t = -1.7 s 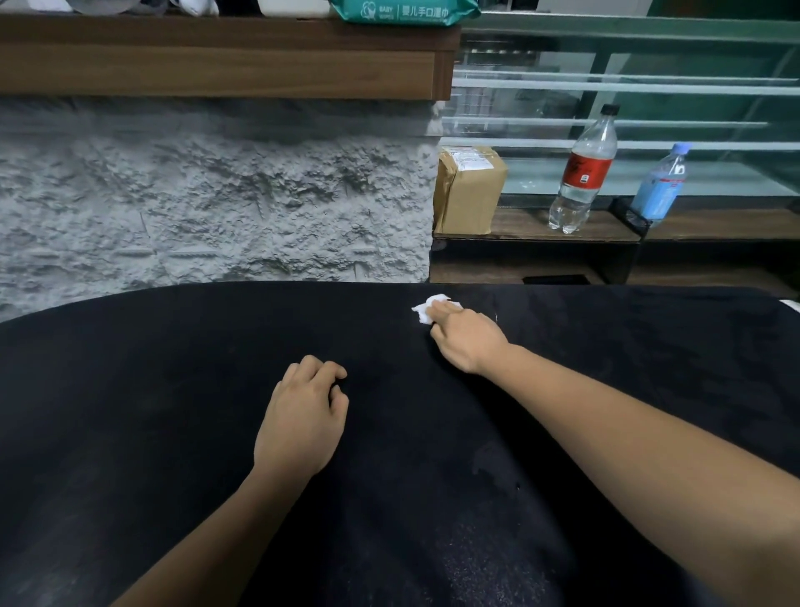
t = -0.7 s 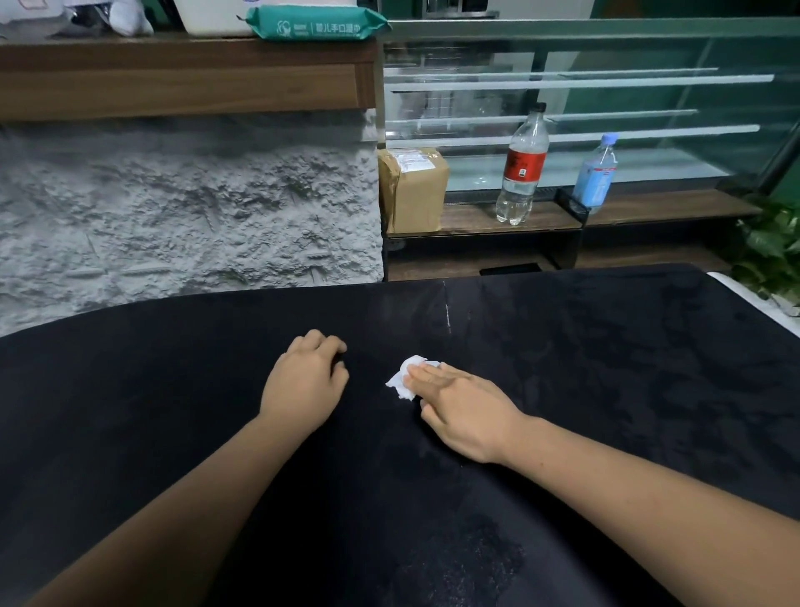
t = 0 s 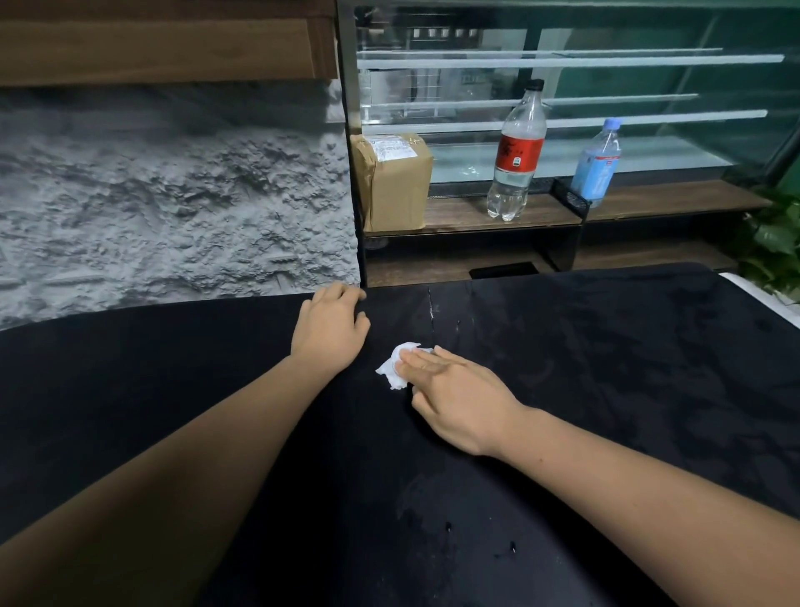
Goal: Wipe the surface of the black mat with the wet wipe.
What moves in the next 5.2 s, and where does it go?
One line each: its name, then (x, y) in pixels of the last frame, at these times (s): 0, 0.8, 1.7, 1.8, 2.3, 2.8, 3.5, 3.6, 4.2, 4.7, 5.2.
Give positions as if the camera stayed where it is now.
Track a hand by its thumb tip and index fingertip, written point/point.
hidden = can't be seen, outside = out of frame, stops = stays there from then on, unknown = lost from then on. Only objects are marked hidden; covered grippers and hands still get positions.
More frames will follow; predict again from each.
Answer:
crumpled white wet wipe: (402, 364) (394, 301) (457, 286) (465, 284) (447, 291) (391, 324) (471, 306) (478, 305) (440, 332) (421, 363) (499, 335)
right hand: (421, 385)/(398, 361) (395, 320)/(393, 316) (469, 297)/(458, 294) (478, 295)/(468, 292) (441, 301)/(446, 300) (394, 345)/(388, 339) (484, 323)/(467, 317) (491, 323)/(478, 318) (438, 355)/(434, 346) (437, 388)/(417, 359) (519, 359)/(502, 357)

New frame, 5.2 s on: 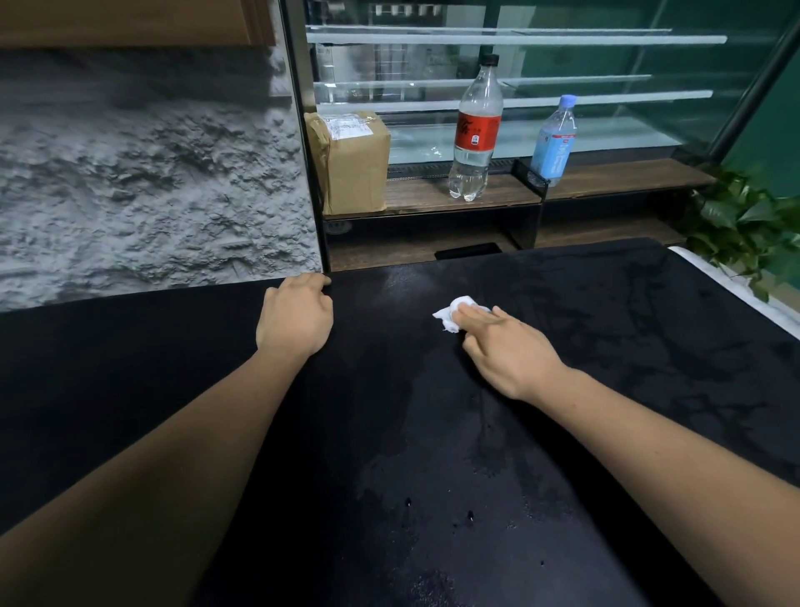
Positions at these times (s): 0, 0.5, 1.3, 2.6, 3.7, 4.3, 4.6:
crumpled white wet wipe: (459, 313) (438, 334) (400, 381) (490, 355) (455, 386) (357, 488) (350, 516)
left hand: (316, 293)/(324, 282) (317, 293)/(324, 281) (315, 294)/(323, 282) (351, 359)/(349, 330) (333, 422)/(330, 387) stops
right hand: (478, 336)/(462, 335) (426, 364)/(432, 334) (412, 412)/(393, 373) (504, 381)/(486, 366) (460, 417)/(449, 402) (362, 542)/(342, 485) (369, 568)/(344, 526)

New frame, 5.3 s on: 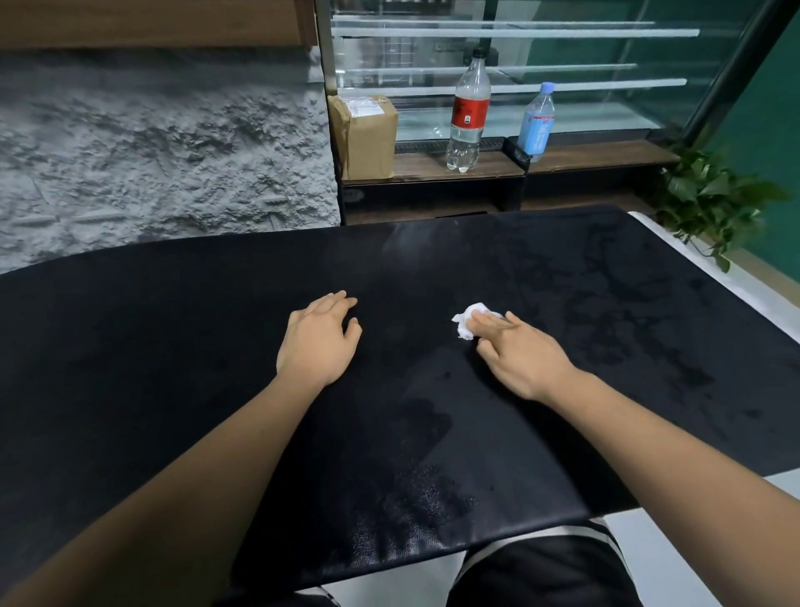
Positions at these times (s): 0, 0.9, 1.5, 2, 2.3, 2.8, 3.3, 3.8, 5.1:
crumpled white wet wipe: (474, 320) (405, 379) (425, 381) (495, 351) (490, 360) (427, 415) (415, 444) (485, 406) (397, 510)
right hand: (490, 341)/(471, 342) (411, 414)/(398, 375) (446, 405)/(418, 378) (518, 377)/(488, 365) (505, 389)/(488, 372) (439, 459)/(421, 411) (441, 485)/(411, 441) (510, 439)/(478, 402) (423, 572)/(396, 508)

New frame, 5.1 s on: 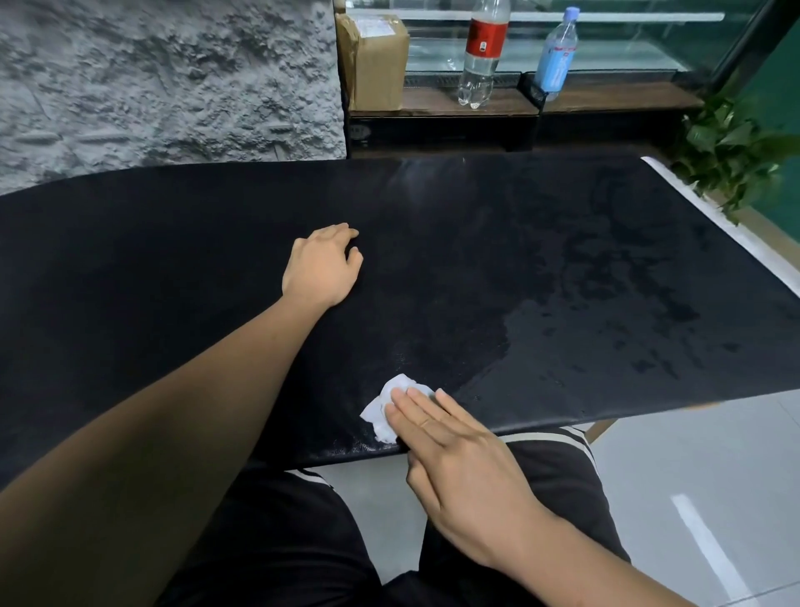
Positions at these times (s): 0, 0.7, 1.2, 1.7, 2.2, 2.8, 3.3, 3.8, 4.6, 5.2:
crumpled white wet wipe: (394, 405) (512, 374) (455, 406) (458, 408) (493, 401) (619, 380) (642, 370) (532, 368) (578, 348) (618, 335)
left hand: (352, 247)/(351, 231) (352, 248)/(351, 233) (351, 249)/(351, 234) (396, 264)/(395, 249) (476, 310)/(476, 289) stops
right hand: (415, 454)/(393, 404) (530, 419)/(510, 371) (464, 466)/(452, 409) (473, 464)/(456, 407) (506, 453)/(490, 400) (635, 426)/(610, 382) (641, 407)/(629, 387) (532, 411)/(523, 376) (596, 386)/(566, 356) (607, 364)/(604, 355)

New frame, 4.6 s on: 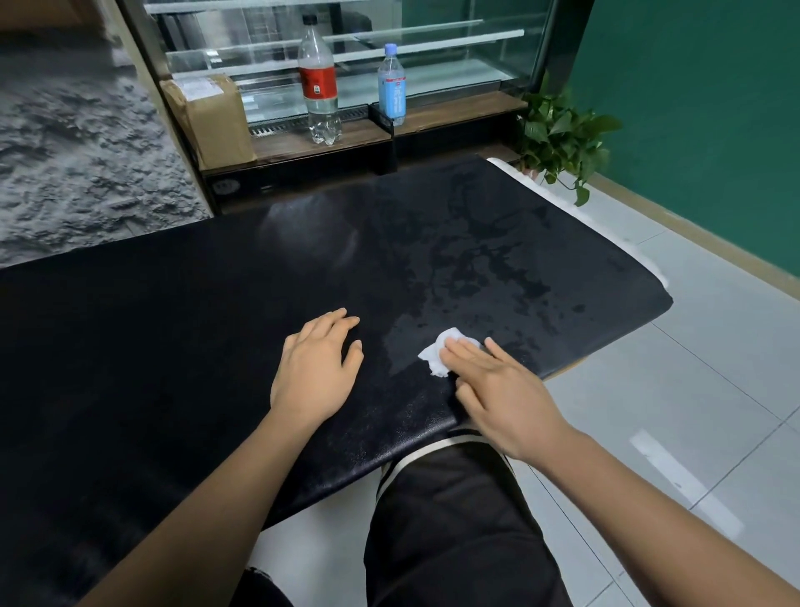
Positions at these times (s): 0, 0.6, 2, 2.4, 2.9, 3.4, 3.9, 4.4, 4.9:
crumpled white wet wipe: (446, 350) (478, 327) (464, 307) (432, 311) (377, 335) (441, 290) (424, 285) (373, 302) (436, 263)
right hand: (468, 381)/(441, 360) (474, 357)/(475, 349) (481, 333)/(466, 326) (430, 339)/(430, 324) (395, 358)/(372, 333) (458, 309)/(446, 306) (419, 309)/(422, 302) (391, 323)/(375, 308) (452, 282)/(441, 280)

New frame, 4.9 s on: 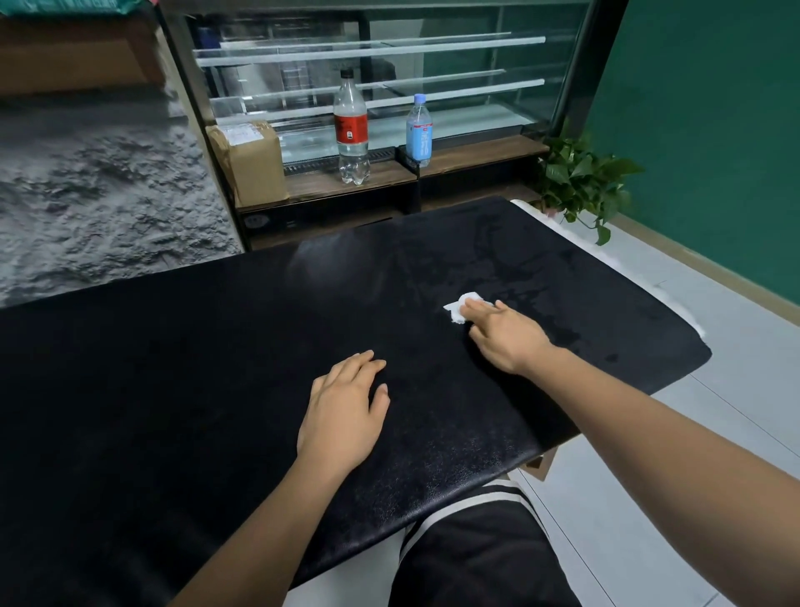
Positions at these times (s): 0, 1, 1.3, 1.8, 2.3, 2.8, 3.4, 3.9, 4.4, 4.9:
crumpled white wet wipe: (465, 307) (409, 311) (449, 288) (437, 283) (381, 297) (430, 274) (399, 272) (384, 276) (390, 274) (407, 268)
left hand: (380, 384)/(378, 360) (380, 384)/(379, 359) (380, 384)/(379, 359) (380, 384)/(379, 359) (381, 383)/(380, 359) (380, 383)/(379, 359) (380, 382)/(380, 357) (379, 379)/(381, 356) (388, 307)/(393, 286) (401, 283)/(415, 274)
right hand: (480, 326)/(470, 323) (423, 328)/(414, 324) (460, 303)/(452, 302) (428, 299)/(437, 290) (392, 314)/(386, 313) (442, 288)/(433, 287) (390, 288)/(398, 287) (404, 299)/(400, 291) (420, 302)/(417, 283) (420, 299)/(419, 274)

